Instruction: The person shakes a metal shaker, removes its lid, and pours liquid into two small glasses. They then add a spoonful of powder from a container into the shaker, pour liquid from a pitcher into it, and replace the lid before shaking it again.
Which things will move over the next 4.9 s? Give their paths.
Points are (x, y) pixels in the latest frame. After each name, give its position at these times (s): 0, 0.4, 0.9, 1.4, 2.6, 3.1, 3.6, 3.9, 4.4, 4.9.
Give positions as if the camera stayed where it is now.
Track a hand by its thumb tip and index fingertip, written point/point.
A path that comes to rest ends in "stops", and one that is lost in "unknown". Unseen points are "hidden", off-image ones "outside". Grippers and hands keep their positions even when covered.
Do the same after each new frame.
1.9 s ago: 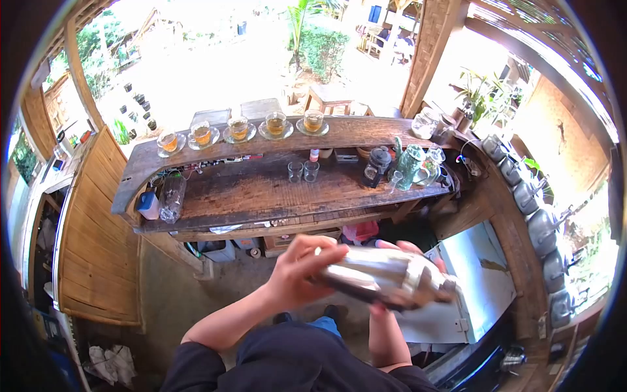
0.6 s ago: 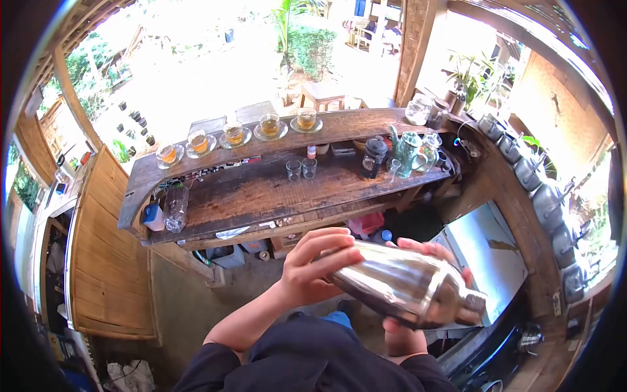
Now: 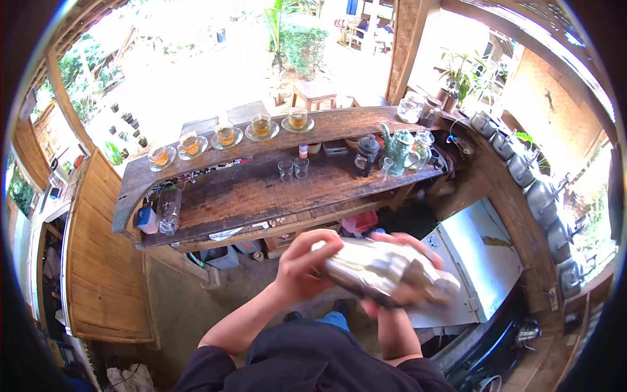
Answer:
stainless steel cocktail shaker: (384, 274) (403, 291) (385, 289) (384, 268) (373, 254) (385, 268) (389, 274) (356, 245) (363, 250) (363, 256)
left hand: (342, 273)/(341, 240) (350, 284)/(359, 262) (339, 278)/(344, 250) (342, 274)/(327, 240) (341, 269)/(329, 230) (342, 273)/(338, 234) (340, 269)/(346, 234) (333, 267)/(328, 227) (334, 269)/(322, 231) (331, 274)/(320, 238)
right hand: (349, 303)/(417, 246) (386, 350)/(457, 266) (363, 327)/(423, 252) (365, 311)/(441, 244) (346, 283)/(415, 227) (366, 302)/(436, 236) (368, 318)/(448, 251) (334, 263)/(386, 226) (339, 272)/(400, 230) (345, 284)/(410, 229)

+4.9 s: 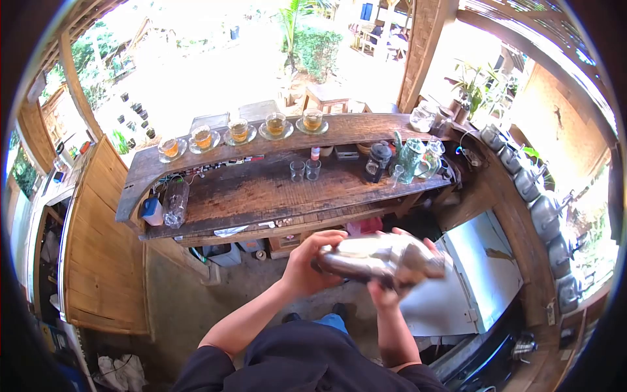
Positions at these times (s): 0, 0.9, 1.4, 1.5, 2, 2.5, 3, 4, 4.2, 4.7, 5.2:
stainless steel cocktail shaker: (380, 260) (374, 253) (389, 265) (405, 281) (403, 273) (398, 272) (401, 264) (379, 251) (407, 269) (395, 258) (388, 266)
left hand: (346, 277)/(338, 241) (354, 268)/(341, 235) (355, 271)/(349, 237) (364, 276)/(361, 245) (362, 267)/(365, 237) (357, 275)/(360, 241) (359, 268)/(368, 230) (349, 270)/(351, 227) (360, 275)/(375, 235) (355, 275)/(359, 234) (345, 273)/(351, 236)
right hand: (362, 287)/(426, 236) (350, 271)/(401, 235) (364, 292)/(434, 243) (385, 334)/(463, 271) (380, 315)/(457, 258) (368, 303)/(448, 256) (377, 285)/(441, 246) (350, 270)/(416, 236) (401, 304)/(456, 245) (386, 286)/(441, 233) (371, 298)/(419, 234)

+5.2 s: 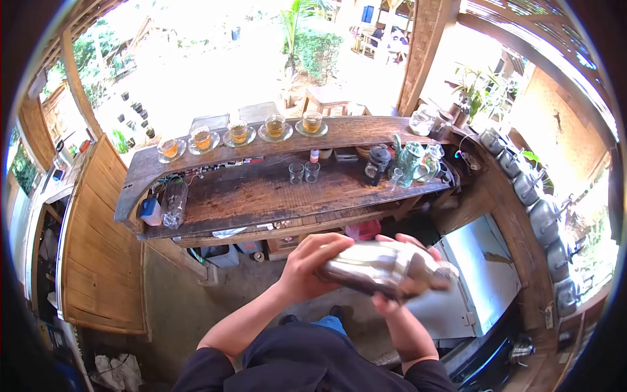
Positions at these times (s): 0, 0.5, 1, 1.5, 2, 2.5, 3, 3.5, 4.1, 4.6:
stainless steel cocktail shaker: (386, 269) (384, 267) (394, 281) (401, 282) (394, 276) (383, 268) (363, 262) (356, 251) (366, 256) (377, 264)
left hand: (343, 276)/(349, 239) (345, 272)/(346, 230) (350, 278)/(347, 238) (356, 278)/(356, 237) (351, 273)/(356, 237) (347, 271)/(347, 240) (335, 277)/(338, 240) (337, 275)/(330, 242) (346, 280)/(340, 243) (353, 285)/(350, 244)
right hand: (369, 302)/(417, 238) (363, 297)/(413, 242) (385, 325)/(456, 257) (383, 330)/(463, 259) (376, 306)/(438, 248) (354, 287)/(410, 242) (340, 288)/(389, 239) (332, 271)/(381, 229) (347, 272)/(388, 236) (353, 285)/(405, 242)

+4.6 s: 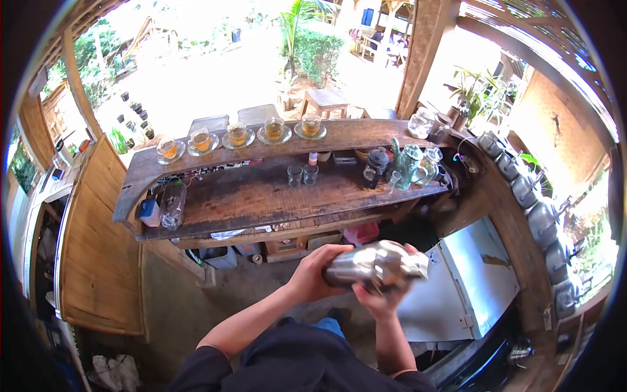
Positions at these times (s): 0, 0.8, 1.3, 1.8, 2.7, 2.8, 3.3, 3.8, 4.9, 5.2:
stainless steel cocktail shaker: (374, 267) (350, 262) (358, 258) (364, 254) (356, 247) (369, 258) (389, 265) (401, 284) (382, 271) (386, 276)
left hand: (350, 287)/(347, 247) (338, 292)/(333, 255) (343, 285)/(333, 254) (341, 281)/(338, 244) (342, 275)/(336, 241) (344, 273)/(342, 234) (352, 279)/(354, 236) (358, 281)/(371, 245) (348, 280)/(357, 243) (350, 285)/(353, 242)
right hand: (350, 287)/(402, 245) (330, 278)/(370, 243) (343, 272)/(377, 241) (356, 262)/(392, 237) (344, 256)/(377, 232) (343, 276)/(396, 243) (370, 289)/(429, 248) (364, 321)/(449, 260) (364, 298)/(422, 244) (356, 303)/(434, 253)

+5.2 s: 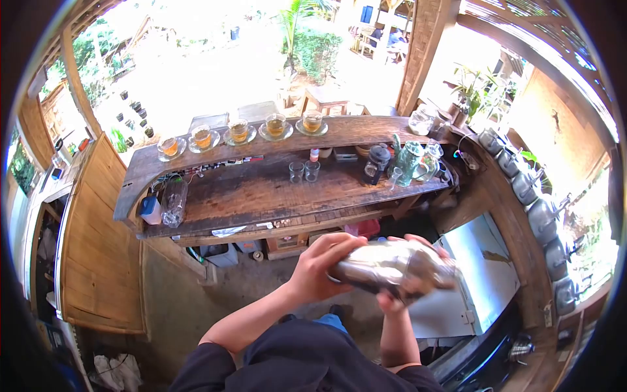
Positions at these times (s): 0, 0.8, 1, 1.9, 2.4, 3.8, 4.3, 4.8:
stainless steel cocktail shaker: (392, 269) (368, 254) (400, 283) (398, 281) (391, 271) (390, 270) (395, 272) (397, 270)
left hand: (356, 279)/(359, 236) (344, 278)/(348, 238) (353, 281)/(371, 239) (355, 282)/(362, 241) (350, 274)/(357, 235) (352, 271)/(350, 226) (351, 269)/(358, 232) (354, 268)/(365, 232)
right hand: (363, 297)/(438, 247) (351, 269)/(396, 236) (378, 320)/(451, 261) (375, 314)/(453, 265) (368, 308)/(444, 249) (363, 305)/(442, 252) (379, 310)/(455, 261) (388, 306)/(452, 251)

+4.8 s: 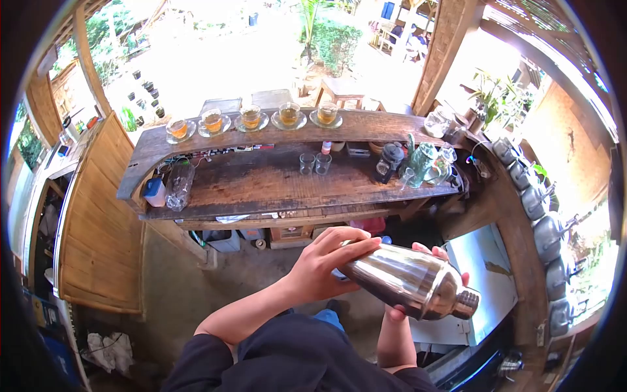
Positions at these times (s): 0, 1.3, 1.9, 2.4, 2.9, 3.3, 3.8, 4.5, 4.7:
stainless steel cocktail shaker: (406, 281) (382, 262) (425, 297) (449, 291) (491, 271) (495, 264) (497, 265) (486, 257) (473, 252)
left hand: (361, 274)/(377, 239) (353, 281)/(356, 238) (381, 290)/(403, 254) (408, 281)/(426, 247) (459, 257)/(478, 234) (466, 258)/(483, 236) (468, 254)/(483, 231) (463, 259)/(466, 235) (446, 265)/(446, 237)
right hand: (393, 318)/(462, 266) (354, 278)/(417, 246) (408, 335)/(478, 285) (429, 316)/(489, 279) (473, 292)/(522, 270) (484, 279)/(517, 252) (489, 277)/(521, 249) (480, 269)/(510, 245) (468, 262)/(494, 244)

